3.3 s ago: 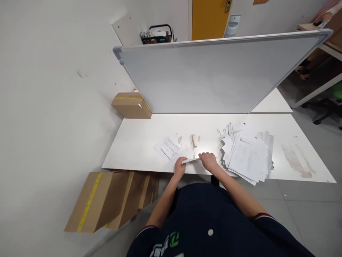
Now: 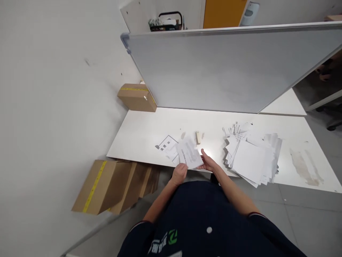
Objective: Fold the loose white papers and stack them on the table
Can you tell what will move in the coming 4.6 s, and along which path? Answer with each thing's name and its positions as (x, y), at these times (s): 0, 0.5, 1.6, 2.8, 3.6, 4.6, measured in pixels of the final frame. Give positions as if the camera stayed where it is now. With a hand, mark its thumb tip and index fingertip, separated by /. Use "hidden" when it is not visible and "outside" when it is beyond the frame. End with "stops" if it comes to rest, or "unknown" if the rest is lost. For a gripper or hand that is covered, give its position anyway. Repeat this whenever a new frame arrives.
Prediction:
white sheets with printed text: (189, 153) (199, 162) hidden hidden hidden hidden
bordered papers with large characters: (167, 146) (171, 147) (193, 161) (194, 152) (196, 157) (206, 164)
left hand: (186, 169)/(189, 169) (177, 161)/(176, 159) (182, 169)/(183, 161) (185, 152)/(187, 150) (186, 159)/(189, 156) (189, 157)/(187, 154)
right hand: (199, 152)/(196, 158) (204, 162)/(203, 164) (199, 160)/(198, 159) (202, 152)/(200, 151) (204, 156)/(202, 156) (210, 161)/(210, 162)

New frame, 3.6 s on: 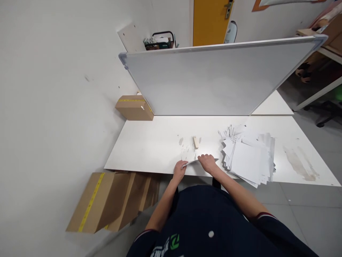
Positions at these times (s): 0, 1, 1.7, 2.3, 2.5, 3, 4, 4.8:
bordered papers with large characters: (194, 161) (205, 168) (207, 161) (207, 161) (207, 160) (194, 168) (160, 151) (160, 152)
left hand: (186, 165)/(188, 162) (188, 162)/(186, 160) (194, 156)/(193, 149) (195, 157)/(195, 149) (195, 157)/(194, 148) (188, 169)/(189, 169) (157, 152)/(151, 148) (182, 168)/(182, 161)
right hand: (203, 160)/(201, 160) (210, 165)/(209, 166) (211, 160)/(211, 160) (211, 160)/(211, 160) (212, 160)/(211, 161) (200, 167)/(199, 167) (237, 167)/(238, 167) (255, 170)/(262, 171)

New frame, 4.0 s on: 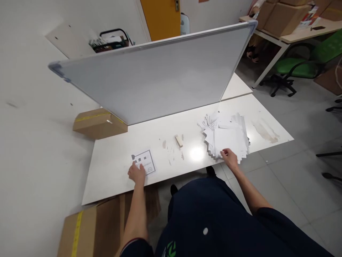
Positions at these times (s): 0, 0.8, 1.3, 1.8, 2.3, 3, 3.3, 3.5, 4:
blank white paper stack: (227, 142) (227, 143) (228, 142) (191, 157) (189, 157) (188, 150) (184, 150) (187, 151) (183, 155)
left hand: (141, 165)/(134, 162) (172, 170)/(171, 164) (181, 166)/(178, 161) (186, 156)/(184, 155) (185, 157)/(185, 155) (179, 152)/(185, 150) (181, 155)/(182, 154) (180, 157)/(182, 155) (178, 158)/(179, 155)
right hand: (221, 152)/(222, 151) (235, 149)/(241, 147) (240, 146)/(239, 146) (211, 152)/(215, 148) (215, 154)/(215, 150) (189, 171)/(183, 165) (195, 153)/(195, 143) (195, 147)/(192, 143) (191, 152)/(189, 150)

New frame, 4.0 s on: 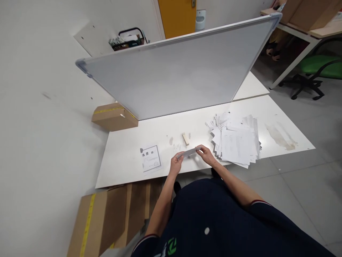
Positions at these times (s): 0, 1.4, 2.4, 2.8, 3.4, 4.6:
blank white paper stack: (189, 153) (196, 158) (200, 154) (201, 154) (168, 160) (153, 159)
left hand: (184, 156)/(185, 153) (179, 157)/(179, 155) (187, 152)/(185, 145) (188, 151)/(184, 146) (163, 163)/(163, 164) (186, 160)/(184, 154)
right hand: (197, 151)/(195, 149) (201, 154)/(202, 156) (206, 153)/(205, 154) (206, 153)/(205, 154) (188, 160)/(188, 161) (227, 152)/(226, 153)

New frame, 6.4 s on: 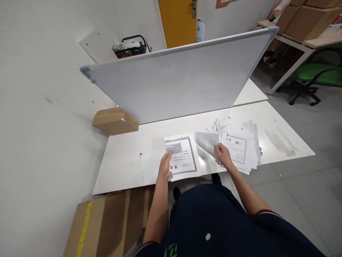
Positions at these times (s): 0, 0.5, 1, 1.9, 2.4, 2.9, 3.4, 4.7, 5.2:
printed forms with dark-bordered certificate: (181, 156) (188, 161) (187, 159) (187, 158) (188, 159) (187, 159) (190, 160) (186, 161) (200, 166)
left hand: (170, 152)/(173, 151) (178, 156)/(180, 156) (179, 157)/(177, 155) (179, 160)/(179, 157) (179, 161)/(179, 157) (180, 160)/(181, 159) (182, 161)/(183, 163) (181, 163)/(182, 163) (183, 161)/(182, 158)
right hand: (216, 147)/(218, 151) (201, 151)/(198, 151) (199, 154)/(196, 152) (196, 157)/(195, 156) (196, 157)/(195, 157) (196, 157)/(195, 158) (198, 157)/(196, 158) (196, 158)/(194, 159) (204, 160)/(205, 164)

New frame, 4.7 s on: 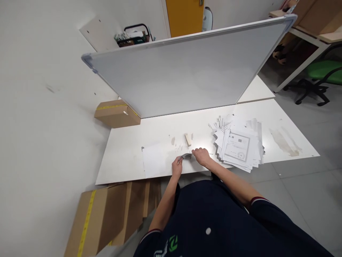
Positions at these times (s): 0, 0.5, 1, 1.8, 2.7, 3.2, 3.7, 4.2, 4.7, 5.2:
printed forms with dark-bordered certificate: (187, 156) (201, 162) (201, 156) (197, 164) (156, 158) (155, 162) stops
certificate papers with round seal: (237, 146) (237, 146) (237, 146) (237, 146) (237, 146) (236, 146) (239, 142) (195, 155) (193, 159) (191, 152)
left hand: (182, 159)/(183, 158) (184, 156)/(183, 153) (187, 154)/(186, 145) (189, 163)/(190, 165) (156, 162)/(149, 157) (177, 164)/(173, 157) (180, 165)/(177, 157) (189, 153)/(193, 153) (187, 156)/(186, 152) (181, 154)/(182, 151)
right hand: (197, 154)/(195, 155) (205, 156)/(206, 160) (207, 153)/(207, 156) (203, 160)/(201, 162) (224, 154)/(228, 150) (227, 156)/(229, 151) (241, 148)/(240, 146) (199, 168)/(196, 165) (202, 151)/(202, 147) (198, 151)/(196, 150)

